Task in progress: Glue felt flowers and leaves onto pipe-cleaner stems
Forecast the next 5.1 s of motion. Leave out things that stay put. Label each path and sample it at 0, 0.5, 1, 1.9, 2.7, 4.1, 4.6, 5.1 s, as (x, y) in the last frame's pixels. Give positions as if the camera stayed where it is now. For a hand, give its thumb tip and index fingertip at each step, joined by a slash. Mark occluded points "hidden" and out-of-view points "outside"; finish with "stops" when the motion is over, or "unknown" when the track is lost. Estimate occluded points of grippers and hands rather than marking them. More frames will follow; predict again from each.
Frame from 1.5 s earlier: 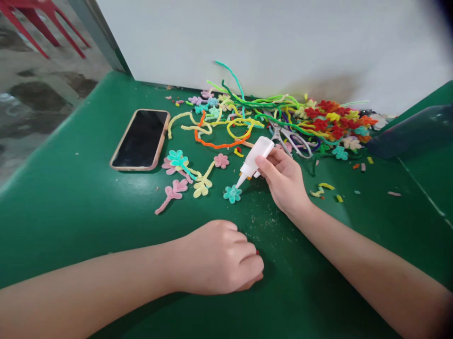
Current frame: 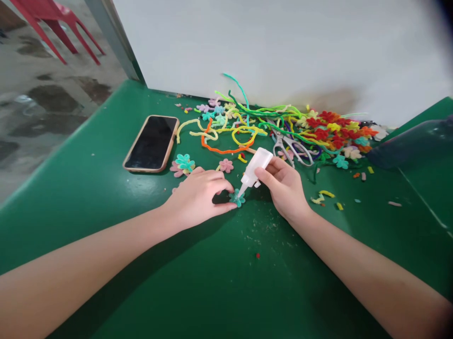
right hand: (256, 170)/(255, 158) (253, 171)/(255, 159) (263, 163)/(261, 156) (263, 164)/(262, 156) (251, 174)/(253, 162) stops

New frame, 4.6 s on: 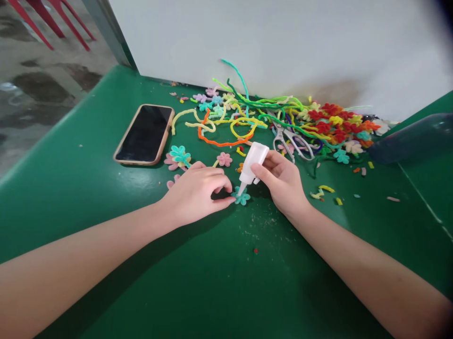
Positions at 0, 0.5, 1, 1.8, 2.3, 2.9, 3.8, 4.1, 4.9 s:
left hand: (233, 199)/(227, 194) (233, 198)/(228, 195) (231, 195)/(227, 196) (236, 198)/(232, 195) (237, 197)/(231, 195) (235, 199)/(229, 199) (233, 195)/(228, 198) (234, 197)/(228, 199) (230, 190)/(232, 189)
right hand: (251, 167)/(252, 155) (251, 167)/(251, 156) (255, 163)/(253, 151) (257, 161)/(253, 151) (258, 161)/(253, 150) (254, 164)/(252, 153) (254, 159)/(253, 151) (261, 155)/(258, 151) (259, 156)/(256, 153)

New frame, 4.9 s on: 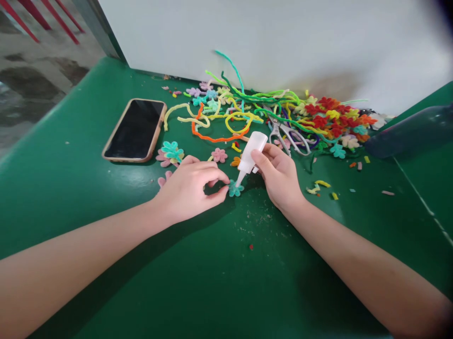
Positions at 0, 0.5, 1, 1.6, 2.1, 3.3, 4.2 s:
left hand: (224, 187)/(226, 186) (225, 190)/(223, 188) (226, 186)/(223, 195) (225, 186)/(215, 199) (225, 186)/(207, 201) (226, 187)/(207, 200) (224, 186)/(218, 201)
right hand: (253, 151)/(251, 148) (245, 158)/(246, 147) (244, 161)/(245, 149) (246, 159)/(246, 149) (246, 159)/(247, 148) (251, 155)/(251, 146) (246, 159)/(246, 148)

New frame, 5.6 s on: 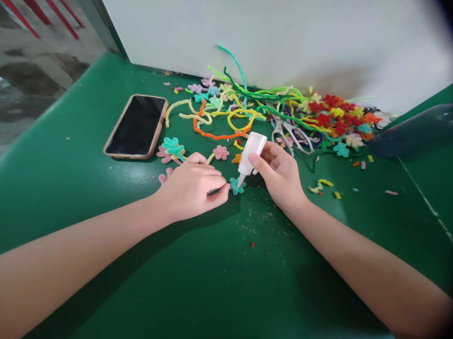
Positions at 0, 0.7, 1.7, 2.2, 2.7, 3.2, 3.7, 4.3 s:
white glue bottle: (252, 154) (249, 156) (251, 156) (261, 150) (248, 163) (248, 165) (253, 154) (249, 158)
teal flower: (237, 186) (237, 185) (237, 185) (247, 191) (246, 200) (246, 205) (229, 181) (228, 190)
left hand: (227, 184)/(207, 198) (228, 184)/(207, 197) (225, 175)/(223, 187) (224, 175)/(231, 185) (236, 193)/(214, 199) (241, 213)/(217, 212) (223, 182)/(210, 202) (236, 199)/(229, 186)
right hand: (251, 156)/(250, 142) (247, 158)/(248, 146) (249, 158)/(249, 143) (264, 148)/(257, 143) (248, 163)/(245, 153) (248, 165)/(245, 155) (256, 158)/(252, 143) (247, 161)/(247, 147)

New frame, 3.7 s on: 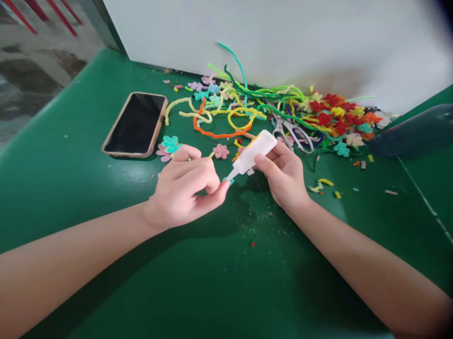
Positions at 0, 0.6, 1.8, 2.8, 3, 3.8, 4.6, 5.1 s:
white glue bottle: (253, 153) (249, 158) (257, 158) (278, 137) (301, 125) (277, 141) stops
pale yellow leaf stem: (212, 155) (212, 155) (212, 155) (212, 155) (212, 155) (212, 155) (202, 171) (192, 160)
left hand: (223, 181)/(210, 202) (235, 198)/(229, 185) (230, 197)/(226, 180) (206, 152)/(191, 161) (205, 154)/(193, 160) (192, 136)/(205, 156) (203, 178)/(201, 172) (191, 167)/(190, 163)
right hand: (256, 157)/(253, 142) (248, 160)/(247, 146) (256, 152)/(250, 147) (280, 145)/(276, 123) (280, 136)/(276, 136) (265, 157)/(281, 166) (268, 158)/(273, 160) (269, 156)/(277, 160)

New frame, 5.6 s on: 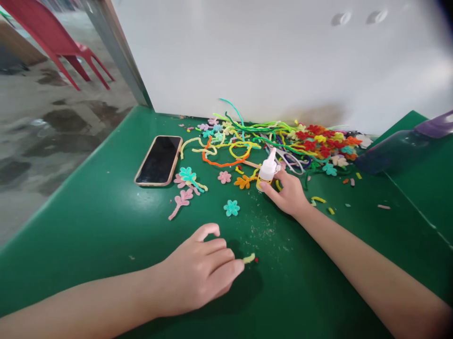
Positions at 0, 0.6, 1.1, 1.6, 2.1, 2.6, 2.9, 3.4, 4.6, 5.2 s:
white glue bottle: (268, 170) (267, 179) (267, 183) stops
pale yellow leaf stem: (246, 260) (219, 226) (213, 218) (214, 215) (212, 212) (213, 212) (212, 202) (222, 206) hidden hidden
orange leaf stem: (245, 182) (245, 182) (245, 182) (245, 182) (245, 182) (245, 182) (255, 161) (215, 224) (211, 233) (211, 233)
left hand: (230, 264)/(238, 265) (213, 218)/(217, 220) (208, 208)/(212, 212) (211, 206)/(214, 209) (213, 205)/(214, 207) (214, 206)/(214, 209) (210, 204)/(209, 199) (216, 211)/(217, 214) (223, 228)/(218, 233) (224, 228)/(219, 234)
right hand: (260, 184)/(265, 182) (256, 192)/(268, 191) (259, 195)/(268, 186) (278, 167)/(274, 168) (268, 181)/(260, 178) (267, 179)/(260, 178) (279, 166)/(274, 164) (254, 218)/(246, 218) (234, 229)/(228, 227) (234, 228)/(232, 230)

